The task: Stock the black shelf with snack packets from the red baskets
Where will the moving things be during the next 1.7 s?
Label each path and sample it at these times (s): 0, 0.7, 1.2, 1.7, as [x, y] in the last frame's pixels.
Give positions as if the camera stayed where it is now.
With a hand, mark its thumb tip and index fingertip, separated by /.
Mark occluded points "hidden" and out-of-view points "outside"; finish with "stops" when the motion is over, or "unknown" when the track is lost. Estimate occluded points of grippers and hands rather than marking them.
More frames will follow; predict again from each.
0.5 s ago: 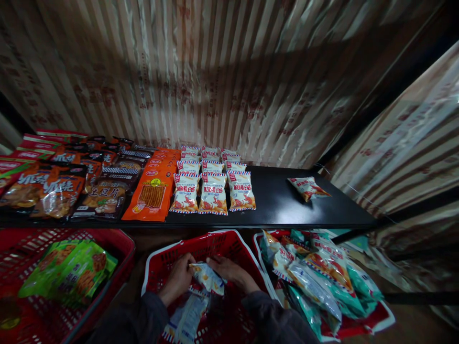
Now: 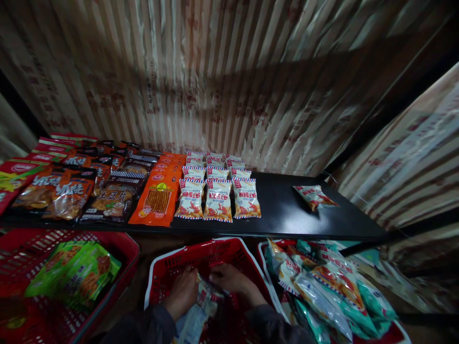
white shrimp snack packet with striped edges: [207, 295] [201, 284] stops
left hand: [195, 282]/[203, 278] [194, 199]/[186, 188] [190, 195]/[183, 187] [189, 189]/[183, 182]
right hand: [208, 279]/[211, 286] [199, 195]/[201, 188] [197, 191]/[201, 183] [196, 183]/[203, 178]

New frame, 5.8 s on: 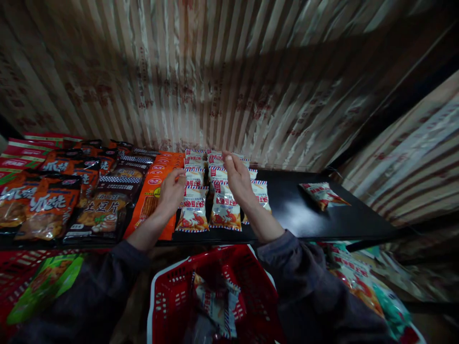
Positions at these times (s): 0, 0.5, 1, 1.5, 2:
left hand: [183, 177]/[188, 174] [226, 207]/[219, 193] [224, 205]/[214, 189] stops
right hand: [234, 161]/[227, 156] [248, 205]/[242, 196] [239, 201]/[237, 192] [236, 187]/[238, 181] [236, 185]/[238, 179]

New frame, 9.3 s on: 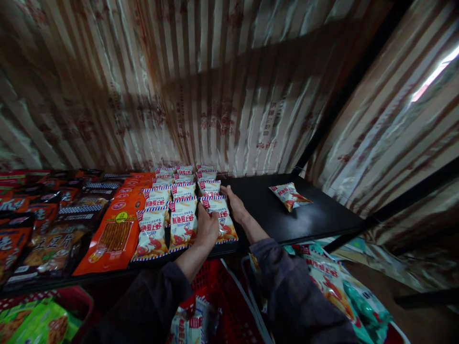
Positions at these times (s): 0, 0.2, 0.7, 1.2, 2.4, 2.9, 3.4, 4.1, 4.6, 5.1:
white shrimp snack packet with striped edges: [220, 220] [220, 220] [222, 221] [222, 221] [221, 222] [222, 221] [220, 223] [219, 220] [215, 212] [215, 213]
left hand: [212, 212]/[200, 202] [213, 211]/[200, 201] [214, 213]/[202, 199] [213, 214]/[200, 199] [211, 210]/[204, 195] [219, 218]/[206, 199] [225, 261]/[215, 230] [220, 247]/[212, 224] [216, 239]/[210, 219] [219, 243]/[209, 220]
right hand: [228, 186]/[218, 186] [226, 184]/[216, 187] [229, 185]/[221, 187] [229, 179]/[221, 179] [219, 166]/[211, 170] [237, 178]/[230, 181] [235, 210]/[231, 209] [232, 228]/[232, 220] [224, 224]/[227, 212] [224, 225]/[227, 213]

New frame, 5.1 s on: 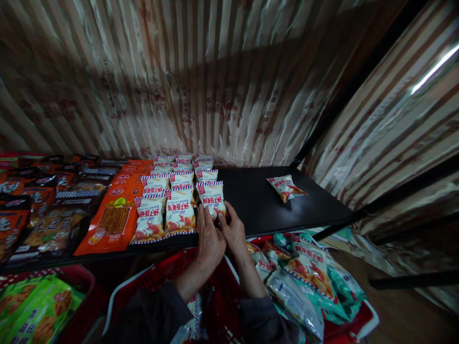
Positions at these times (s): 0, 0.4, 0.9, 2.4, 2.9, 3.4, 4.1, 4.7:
white shrimp snack packet with striped edges: [193, 312] [193, 312] [193, 312] [163, 308] [167, 308] [167, 298] [154, 324] [139, 331]
left hand: [215, 229]/[207, 208] [217, 232]/[207, 207] [208, 255]/[205, 227] [172, 341]/[186, 314] [169, 307]/[178, 285] [166, 290]/[170, 292] [157, 289]/[158, 298] [163, 288]/[171, 267]
right hand: [221, 213]/[224, 202] [222, 213]/[226, 202] [225, 215]/[231, 202] [189, 300]/[184, 288] [183, 293]/[177, 297] [181, 283]/[180, 273] [177, 287]/[175, 279] [177, 261]/[177, 259]

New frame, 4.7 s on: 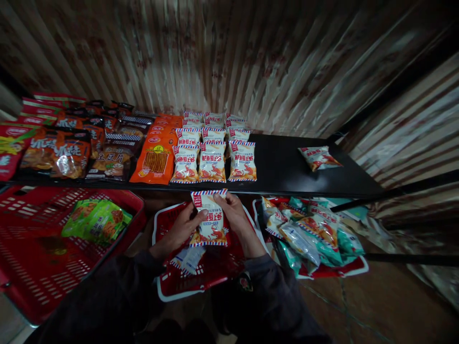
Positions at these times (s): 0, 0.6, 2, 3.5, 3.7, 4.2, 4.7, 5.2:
white shrimp snack packet with striped edges: [210, 218] [196, 174] [186, 170] [173, 183] [170, 179] [188, 182] [185, 180] [196, 165]
left hand: [207, 211]/[209, 202] [190, 168]/[192, 166] [164, 154]/[171, 158] [158, 160]/[158, 160] [157, 159]/[156, 162] [169, 161]/[166, 166] [166, 158]/[164, 163] [164, 157]/[170, 154]
right hand: [216, 197]/[213, 198] [211, 189]/[210, 174] [189, 198]/[193, 201] [200, 193]/[202, 194] [204, 190]/[204, 193] [222, 182]/[222, 189] [211, 184]/[208, 185] [220, 178]/[216, 179]

